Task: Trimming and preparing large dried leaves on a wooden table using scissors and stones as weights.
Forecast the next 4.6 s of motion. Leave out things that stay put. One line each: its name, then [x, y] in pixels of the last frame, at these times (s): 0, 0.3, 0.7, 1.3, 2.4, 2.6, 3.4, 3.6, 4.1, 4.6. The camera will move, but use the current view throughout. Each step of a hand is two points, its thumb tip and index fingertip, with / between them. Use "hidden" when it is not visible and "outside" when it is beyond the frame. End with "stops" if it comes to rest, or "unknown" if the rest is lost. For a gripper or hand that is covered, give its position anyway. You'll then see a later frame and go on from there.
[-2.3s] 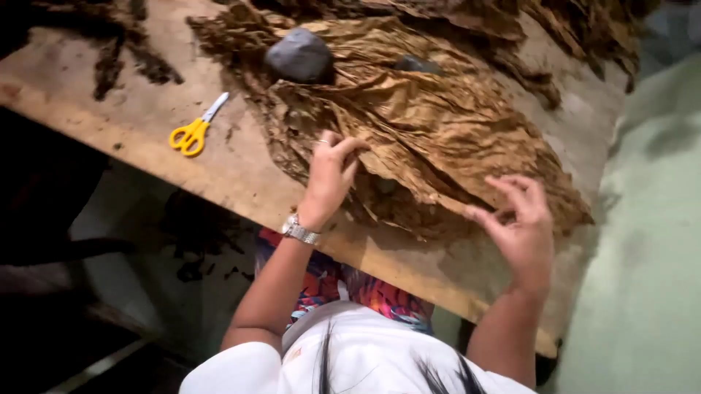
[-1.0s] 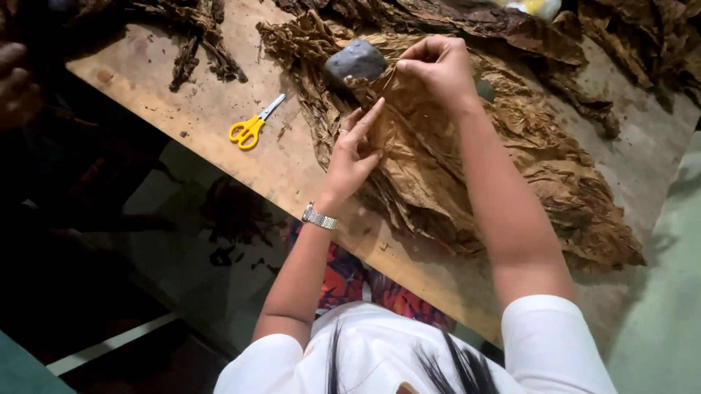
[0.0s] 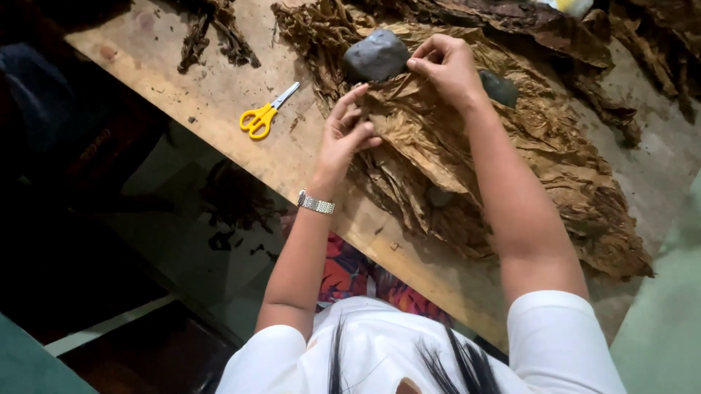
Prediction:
yellow-handled scissors: [266, 113] [266, 113] [266, 113] [282, 81] [340, 96] [369, 144] [370, 113] [372, 115] [361, 129] [337, 116]
large golden-brown dried leaf: [466, 159] [466, 150] [457, 153] [506, 149] stops
left hand: [375, 126]/[364, 88] [325, 112]/[335, 105] [320, 121]/[333, 112] [317, 94]/[328, 95] [326, 120]/[338, 107] [316, 109]/[328, 95] [317, 143]/[337, 114] [309, 139]/[329, 112] [216, 149]/[223, 126] [251, 62]/[241, 36]
right hand: [407, 61]/[415, 64] [411, 66]/[420, 67] [400, 53]/[408, 55] [256, 122]/[256, 111] [363, 100]/[357, 101] [376, 170]/[387, 154] [369, 122]/[378, 135] [372, 127]/[382, 137] [364, 138]/[368, 145] [335, 131]/[340, 139]

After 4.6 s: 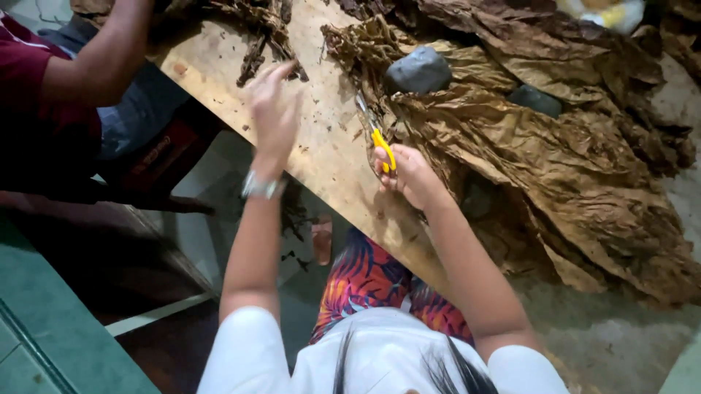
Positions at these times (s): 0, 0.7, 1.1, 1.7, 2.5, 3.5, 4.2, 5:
yellow-handled scissors: [378, 138] [378, 123] [374, 86] [362, 76] [355, 88] [353, 87] [355, 90] [328, 119]
left hand: [301, 87]/[294, 64] [338, 26]/[335, 32] [335, 49]/[335, 50] [336, 67]/[339, 65] [326, 57]/[327, 51] [310, 63]/[309, 59] [311, 69]/[312, 64] [209, 179]/[201, 176]
right hand: [375, 151]/[379, 159] [378, 134]/[371, 141] [370, 91]/[367, 115] [354, 80]/[355, 86] [354, 88]/[351, 111] [352, 88]/[352, 96] [353, 92]/[354, 97] [316, 137]/[346, 132]

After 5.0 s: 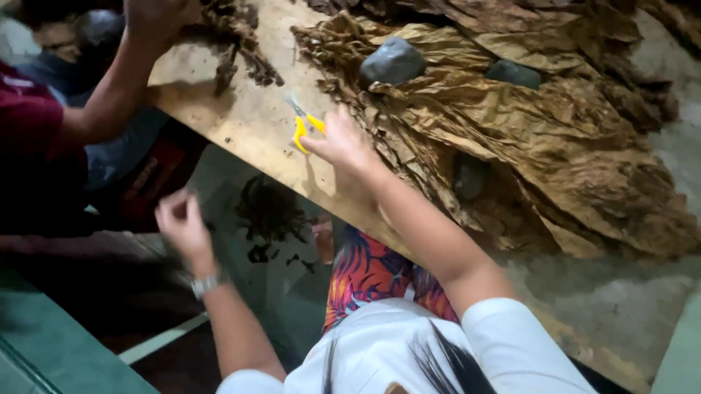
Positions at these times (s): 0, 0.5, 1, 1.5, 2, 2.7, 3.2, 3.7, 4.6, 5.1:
yellow-handled scissors: [303, 123] [314, 109] [309, 113] stops
large grey stone: [392, 62] [392, 62] [392, 62] [392, 62] [392, 62] [392, 62] [392, 62] [366, 66] outside [376, 48]
large golden-brown dried leaf: [533, 144] [533, 144] [533, 144] [529, 143] [571, 115] [533, 150] [500, 151] [507, 134] [537, 114] [511, 100]
left hand: [195, 197]/[186, 195] [250, 208]/[236, 189] [399, 178]/[403, 153] [452, 119]/[448, 108] [538, 76]/[532, 62] [473, 117]/[475, 107] [436, 154]/[424, 93] [434, 152]/[423, 131] [413, 80]/[388, 22] [372, 82]/[352, 12]
right hand: [295, 142]/[325, 132] [313, 125]/[314, 121] [509, 218]/[540, 191] [602, 216]/[599, 203] [679, 171]/[675, 153] [482, 82]/[488, 37] [441, 68]/[432, 72] [361, 91]/[363, 55] [416, 5]/outside [374, 75]/[361, 30]

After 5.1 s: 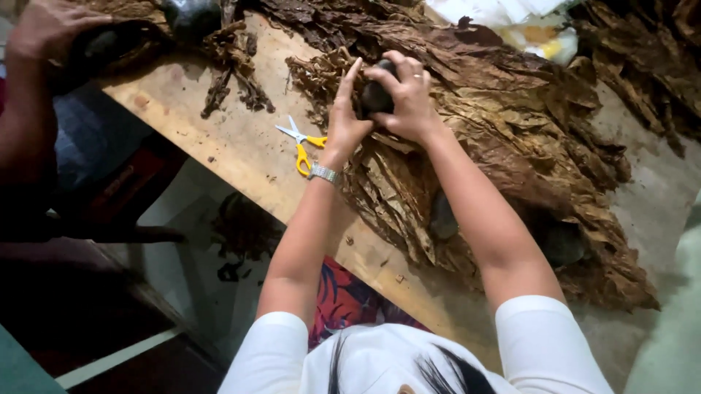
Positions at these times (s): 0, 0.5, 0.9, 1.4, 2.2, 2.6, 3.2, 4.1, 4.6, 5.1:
large grey stone: [378, 91] [374, 81] [374, 85] [393, 78] [398, 82] stops
oblong dark stone: [442, 216] [442, 216] [442, 216] [442, 216] [446, 215] [496, 246] [572, 227] [472, 200] [453, 213] [453, 213]
large golden-brown dried leaf: [498, 153] [496, 156] [511, 158] [511, 158] [527, 168] [538, 169] [520, 174] [524, 186] [505, 174] [515, 169]
left hand: [371, 121]/[360, 57] [370, 147]/[358, 86] [372, 138]/[351, 94] [376, 140]/[380, 93] [426, 174]/[435, 162] [447, 176]/[464, 163] [445, 202]/[470, 197] [422, 222]/[438, 221] [406, 217]/[435, 221] [411, 225]/[440, 221]
right hand: [374, 114]/[366, 74] [366, 111]/[361, 55] [367, 112]/[364, 59] [391, 101]/[399, 43] [436, 223]/[443, 189] [511, 261]/[530, 226] [591, 236]/[634, 230] [456, 215]/[470, 186] [514, 156]/[548, 133] [569, 101]/[577, 102]

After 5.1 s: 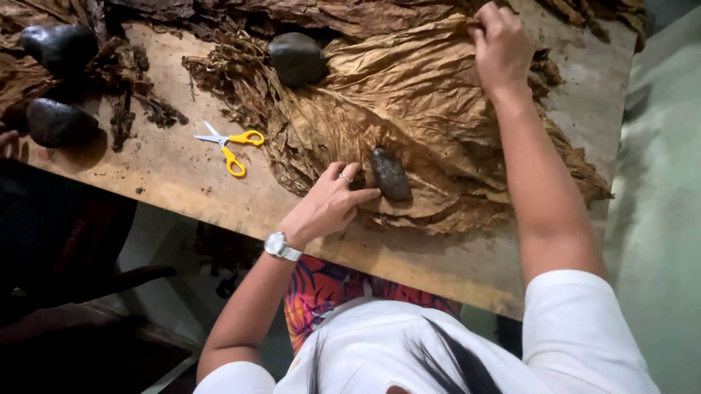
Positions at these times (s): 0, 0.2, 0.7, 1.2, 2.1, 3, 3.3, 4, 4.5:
large grey stone: [297, 59] [297, 59] [297, 59] [297, 59] [297, 59] [297, 59] [297, 59] [297, 59] [309, 47]
dark angular stone: hidden hidden hidden hidden [402, 75] [432, 53] [416, 62] [427, 66] [427, 66]
large golden-brown dried leaf: [427, 115] [434, 118] [431, 124] [426, 111] [442, 133] [429, 143] [428, 141] [436, 119] [426, 121]
left hand: [352, 201]/[379, 188] [354, 136]/[373, 114] [359, 6]/outside [420, 7]/[406, 13] [397, 122]/[399, 112] [420, 26]/[412, 19] [408, 39]/[392, 32] [369, 21]/[352, 43] [348, 44]/[349, 37]
right hand: [474, 24]/[480, 23] [456, 73]/[457, 70] [451, 96]/[453, 82] [467, 39]/[468, 39] [398, 97]/[401, 59] [417, 74]/[436, 30] [409, 81]/[423, 42] [320, 88]/[321, 59] [287, 86]/[275, 42]

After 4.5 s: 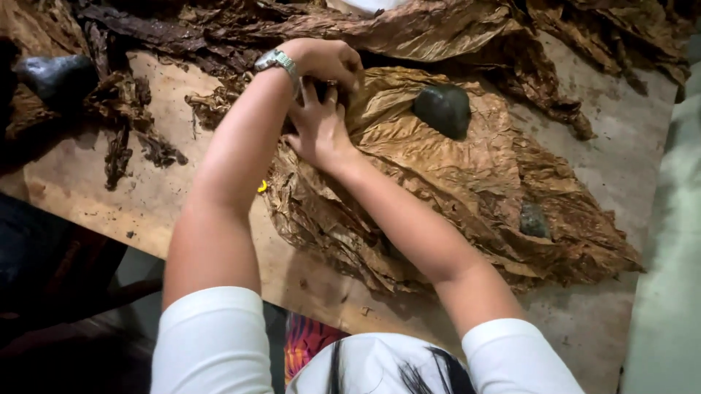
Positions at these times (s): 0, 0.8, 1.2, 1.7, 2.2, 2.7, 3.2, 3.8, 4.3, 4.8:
large grey stone: [314, 93] [325, 129] [328, 121] [295, 126] [302, 135] stops
large golden-brown dried leaf: [438, 175] [446, 188] [439, 192] [435, 189] [435, 189] [435, 189] [435, 189] [455, 209] [452, 186] [461, 192]
reddish-brown dried leaf: hidden hidden [506, 110] [506, 110] [506, 110] [506, 110] [506, 110] [506, 110] [506, 110] [526, 128]
left hand: [358, 90]/[359, 81] [310, 59]/[320, 54] [281, 127]/[301, 79] [263, 123]/[278, 83] [310, 203]/[314, 198] [305, 219]/[313, 208] [374, 235]/[395, 212] [411, 239]/[414, 231] [471, 278]/[509, 210] [488, 293]/[505, 220]
right hand: [289, 131]/[278, 86] [342, 148]/[360, 110] [328, 141]/[346, 101] [299, 155]/[272, 123] [322, 161]/[288, 126] [319, 163]/[305, 105] [415, 277]/[425, 252] [548, 218]/[547, 215] [538, 158]/[543, 163] [536, 155]/[562, 129]

